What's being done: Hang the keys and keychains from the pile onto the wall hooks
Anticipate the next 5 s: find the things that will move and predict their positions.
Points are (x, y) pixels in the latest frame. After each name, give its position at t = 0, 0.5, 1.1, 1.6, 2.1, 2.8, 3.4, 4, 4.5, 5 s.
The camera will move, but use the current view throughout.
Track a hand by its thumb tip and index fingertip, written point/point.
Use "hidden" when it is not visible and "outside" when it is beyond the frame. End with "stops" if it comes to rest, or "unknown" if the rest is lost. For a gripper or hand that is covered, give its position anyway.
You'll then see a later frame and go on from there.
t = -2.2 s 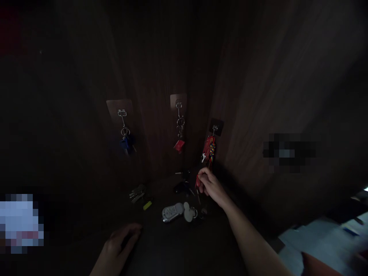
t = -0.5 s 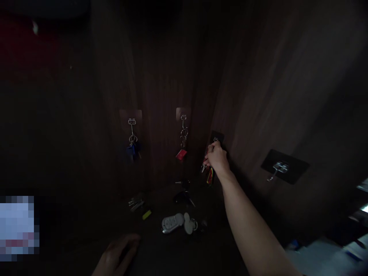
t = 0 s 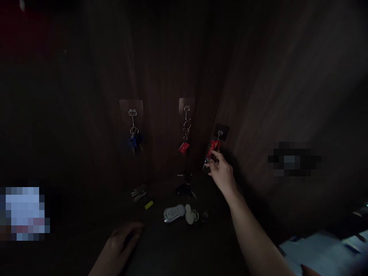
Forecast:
silver fob keychain with Mickey-shaped tag: (179, 212) (179, 212) (177, 214) (161, 224) (164, 230) (166, 233) stops
bunch of black-headed keys: (186, 176) (186, 176) (186, 176) (186, 176) (186, 176) (186, 176) (192, 176) (184, 184) (191, 161) (168, 141)
left hand: (138, 233)/(144, 229) (138, 234)/(144, 228) (139, 233)/(145, 229) (144, 232)/(148, 212) (148, 236)/(150, 216) (137, 234)/(150, 222) stops
right hand: (210, 160)/(209, 151) (197, 181)/(192, 180) (177, 205)/(174, 207) (157, 220)/(153, 223) (153, 218)/(146, 212) (195, 178)/(191, 172) (197, 171)/(197, 168) (185, 172)/(185, 172) (193, 150)/(193, 150) (168, 128)/(168, 128)

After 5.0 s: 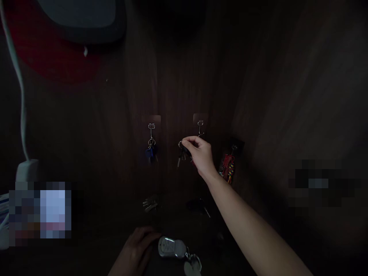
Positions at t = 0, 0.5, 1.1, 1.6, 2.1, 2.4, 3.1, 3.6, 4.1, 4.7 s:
bunch of black-headed keys: (183, 153) (155, 149) (152, 152) stops
bunch of dark blue keys: (198, 206) (198, 206) (198, 206) (198, 206) (198, 206) (200, 205) (205, 198) (210, 191) (208, 190) (200, 144)
right hand: (184, 142)/(183, 142) (153, 136)/(153, 138) (170, 166)/(167, 166) (203, 189)/(200, 189) (205, 199)/(200, 197) (202, 200)/(200, 202) (207, 188)/(207, 193) (213, 184)/(213, 187) (209, 183)/(209, 185) (205, 132)/(205, 135)

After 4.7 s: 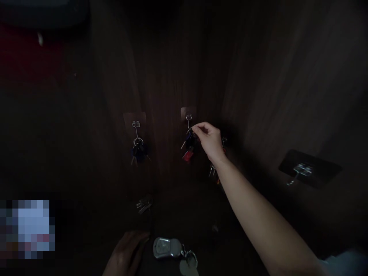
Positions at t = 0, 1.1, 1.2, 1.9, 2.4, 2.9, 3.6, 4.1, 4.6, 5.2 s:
silver fob keychain with Mickey-shaped tag: (174, 250) (174, 250) (174, 250) (172, 250) (181, 210) (197, 194) (204, 202) (197, 208) (193, 183) (196, 148)
left hand: (143, 247)/(152, 236) (141, 245)/(148, 234) (139, 243)/(146, 232) (132, 236)/(135, 226) (133, 236)/(134, 225) (134, 237)/(136, 228) (135, 237)/(137, 230) stops
right hand: (193, 127)/(193, 130) (190, 187)/(188, 186) (187, 198)/(185, 198) (175, 267)/(164, 238) (180, 210)/(176, 200) (191, 191)/(195, 188) (206, 193)/(206, 192) (199, 202)/(196, 202) (200, 169)/(199, 170) (193, 127)/(192, 128)

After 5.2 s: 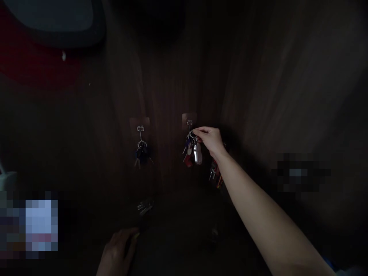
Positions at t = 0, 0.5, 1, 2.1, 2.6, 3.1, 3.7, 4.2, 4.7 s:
metal keys on a dark strap: (214, 234) (214, 234) (214, 234) (210, 227) (207, 215) (215, 191) (217, 188) (215, 166) (217, 167)
left hand: (136, 237)/(139, 232) (137, 236)/(139, 232) (137, 236)/(139, 232) (138, 237)/(139, 232) (138, 236)/(139, 232) (137, 236)/(137, 228) (139, 241)/(138, 224) (140, 241)/(142, 232) (141, 243)/(144, 235)
right hand: (194, 131)/(192, 132) (198, 149)/(196, 148) (204, 187)/(201, 187) (205, 227)/(203, 227) (206, 222)/(201, 218) (213, 182)/(214, 183) (213, 179)/(215, 175) (215, 155)/(218, 154) (218, 161)/(220, 158)

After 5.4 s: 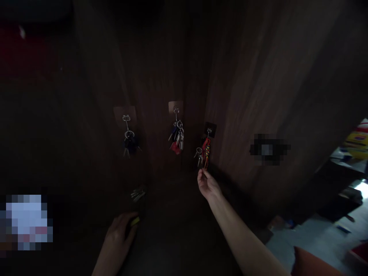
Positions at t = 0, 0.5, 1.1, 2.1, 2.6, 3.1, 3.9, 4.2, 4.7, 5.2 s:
keys with a yellow tag: (135, 222) (131, 226) (128, 229) (134, 224) (140, 221) (143, 227) (139, 224) (140, 224) (163, 198) (242, 166)
left hand: (136, 224)/(138, 216) (133, 225)/(139, 221) (130, 223)/(134, 218) (132, 221)/(135, 216) (137, 223)/(137, 220) (140, 223)/(141, 219) (136, 220)/(138, 222) (138, 221)/(139, 223) (138, 219)/(141, 220) (143, 223)/(145, 223)
right hand: (200, 169)/(204, 169) (153, 205)/(152, 203) (141, 222)/(138, 221) (144, 218)/(141, 217) (148, 216)/(146, 215) (146, 217)/(145, 217) (144, 222)/(142, 222) (142, 224)/(142, 221) (169, 194)/(170, 193) (256, 166)/(256, 166)

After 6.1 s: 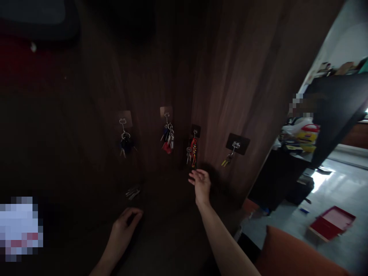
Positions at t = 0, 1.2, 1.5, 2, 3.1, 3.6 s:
small dark key on a ring: hidden (145, 201) (141, 210) (136, 210) (184, 172) (222, 162)
left hand: (142, 213)/(143, 215) (135, 211)/(138, 207) (137, 210)/(141, 211) (134, 208)/(136, 212) (138, 210)/(141, 211) (138, 211)/(139, 211)
right hand: (195, 171)/(197, 171) (148, 197)/(148, 197) (142, 205)/(144, 202) (140, 209)/(138, 210) (187, 170)/(187, 170) (227, 159)/(225, 160)

